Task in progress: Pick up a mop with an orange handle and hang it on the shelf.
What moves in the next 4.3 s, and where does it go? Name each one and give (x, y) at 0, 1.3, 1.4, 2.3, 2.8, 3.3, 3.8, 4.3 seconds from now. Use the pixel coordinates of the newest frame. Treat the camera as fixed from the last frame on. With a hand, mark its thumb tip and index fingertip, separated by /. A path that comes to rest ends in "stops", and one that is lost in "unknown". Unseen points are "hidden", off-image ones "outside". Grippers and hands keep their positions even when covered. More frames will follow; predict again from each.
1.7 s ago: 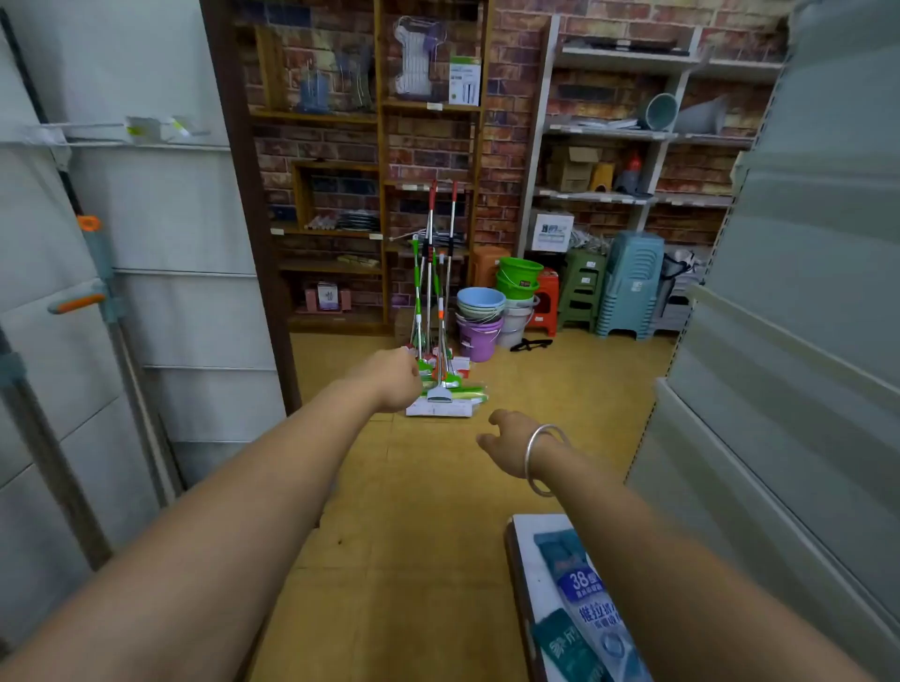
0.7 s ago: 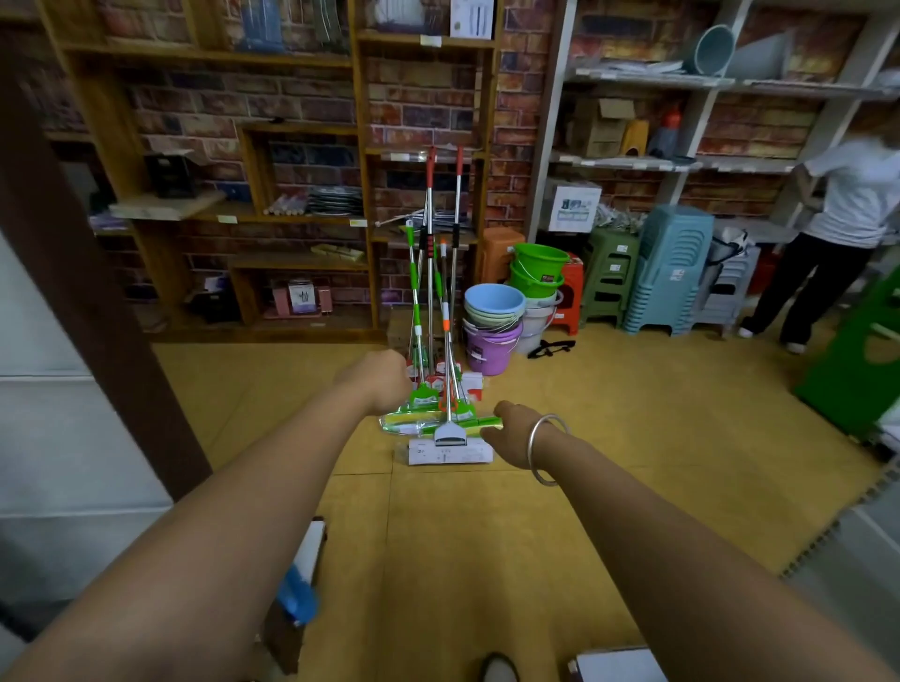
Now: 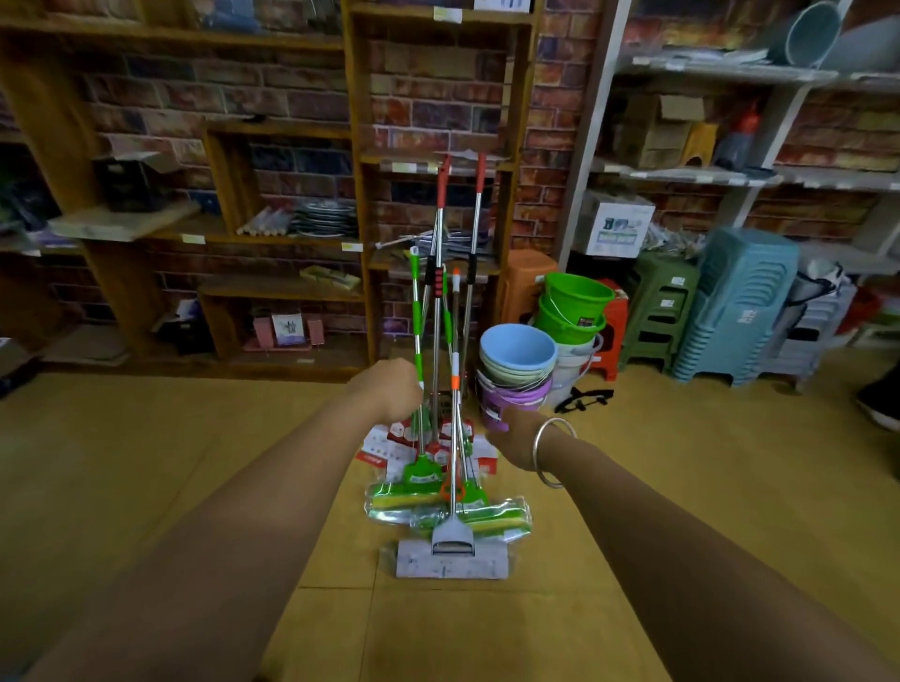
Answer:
mop with orange-tipped handle: (454, 394) (454, 394) (454, 394) (456, 388) (457, 386) (460, 391) (462, 327) (463, 318)
left hand: (411, 386)/(407, 399) (431, 311)/(426, 315) (432, 329)/(427, 333) (458, 400)/(458, 401) (455, 395)/(453, 390) (461, 370)/(459, 371) (467, 274)/(466, 272) (470, 262)/(468, 266)
right hand: (486, 430)/(495, 419) (454, 320)/(459, 327) (458, 336)/(463, 343) (455, 386)/(459, 388) (452, 368)/(456, 368) (455, 353)/(458, 358) (464, 257)/(463, 263) (464, 247)/(463, 256)

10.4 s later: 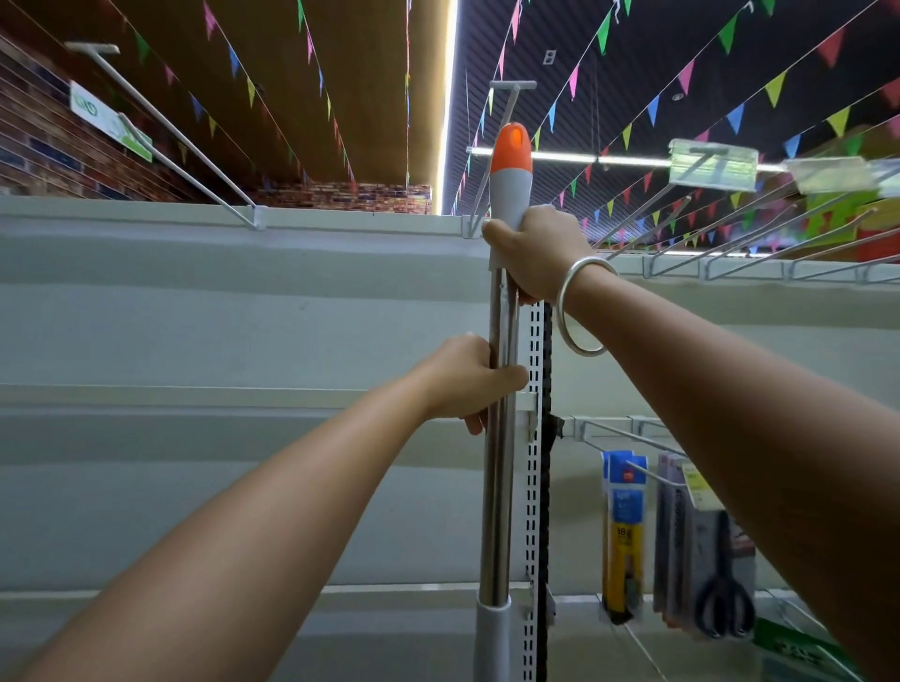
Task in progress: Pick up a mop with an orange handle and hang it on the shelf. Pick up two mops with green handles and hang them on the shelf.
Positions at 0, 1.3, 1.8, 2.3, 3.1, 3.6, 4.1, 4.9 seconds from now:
mop with orange-tipped handle: (495, 555) (480, 503) (473, 508) (481, 534) (478, 582) hidden hidden hidden
left hand: (519, 370)/(492, 394) (491, 365)/(479, 385) (485, 362)/(475, 378) (480, 391)/(478, 384) (219, 580)/(214, 610) unknown
right hand: (485, 222)/(504, 251) (469, 273)/(483, 288) (463, 280)/(475, 288) (466, 356)/(478, 357) (285, 548)/(292, 538) outside unknown

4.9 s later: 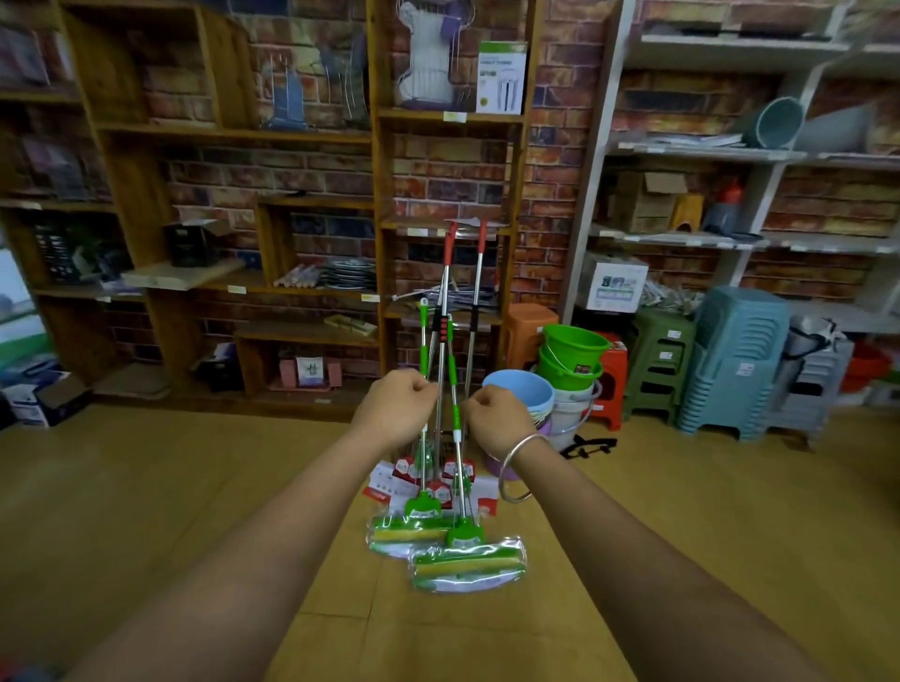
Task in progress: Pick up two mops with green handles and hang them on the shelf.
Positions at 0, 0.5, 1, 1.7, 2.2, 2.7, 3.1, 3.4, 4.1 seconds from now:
green-handled sponge mop: (423, 429) (423, 429) (423, 429) (423, 429) (423, 429) (422, 428) (421, 427) (423, 429) (426, 409)
left hand: (435, 378)/(432, 400) (424, 307)/(422, 320) (436, 302)/(436, 310) (441, 382)/(441, 388) (441, 416)/(440, 423) (430, 396)/(429, 398) (428, 375)/(416, 375) (430, 368)/(422, 370) (427, 362)/(426, 363)
right hand: (465, 399)/(464, 413) (446, 326)/(445, 335) (450, 319)/(451, 322) (451, 394)/(454, 401) (448, 413)/(458, 411) (450, 412)/(454, 411) (451, 410)/(452, 410) (453, 409)/(453, 409) (458, 414)/(462, 411)

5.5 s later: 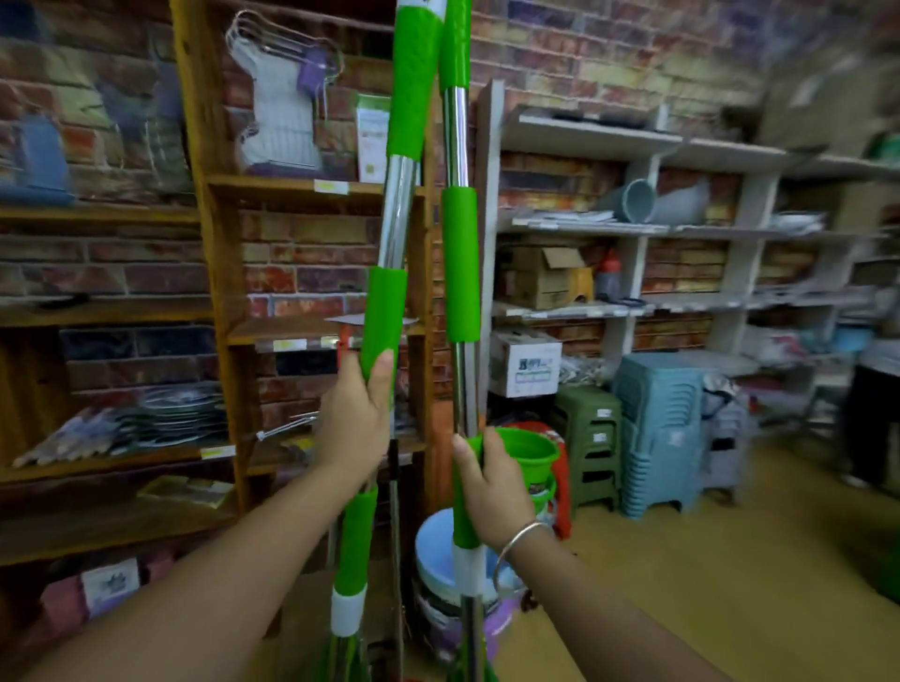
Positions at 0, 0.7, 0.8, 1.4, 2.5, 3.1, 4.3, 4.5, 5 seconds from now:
right hand: (451, 433)/(463, 450) outside unknown

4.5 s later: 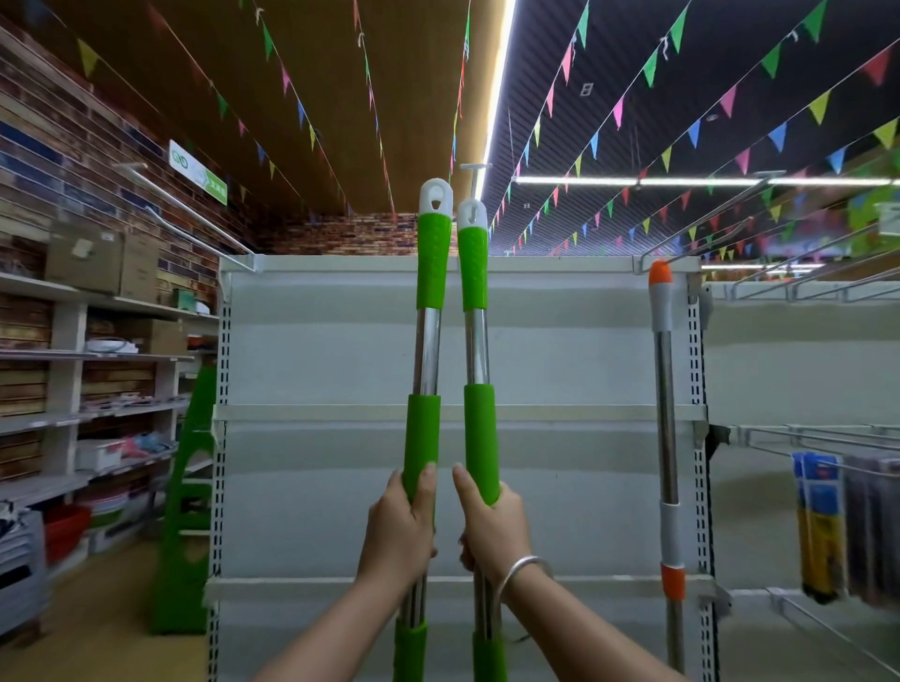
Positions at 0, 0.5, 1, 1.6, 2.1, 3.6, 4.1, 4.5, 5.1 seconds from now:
green-handled sponge mop: (485, 577) (482, 574) (481, 554) (488, 557) (484, 568) (476, 625) stops
green-handled sponge mop: (413, 591) (440, 587) (429, 562) (435, 557) (385, 577) outside outside outside (490, 607)
left hand: (431, 465)/(433, 486) (456, 463)/(457, 478) (441, 466)/(440, 480) (454, 468)/(444, 474) (400, 483)/(386, 493) (93, 576)/(74, 602) (148, 575)/(146, 603) (375, 536)/(372, 555) (496, 477)/(492, 500)
right hand: (453, 465)/(463, 496) (453, 451)/(458, 482) (455, 447)/(463, 473) (461, 449)/(467, 469) (459, 449)/(467, 468) (12, 486)/(64, 482) (85, 482)/(124, 481) (326, 457)/(349, 454) (454, 417)/(471, 421)

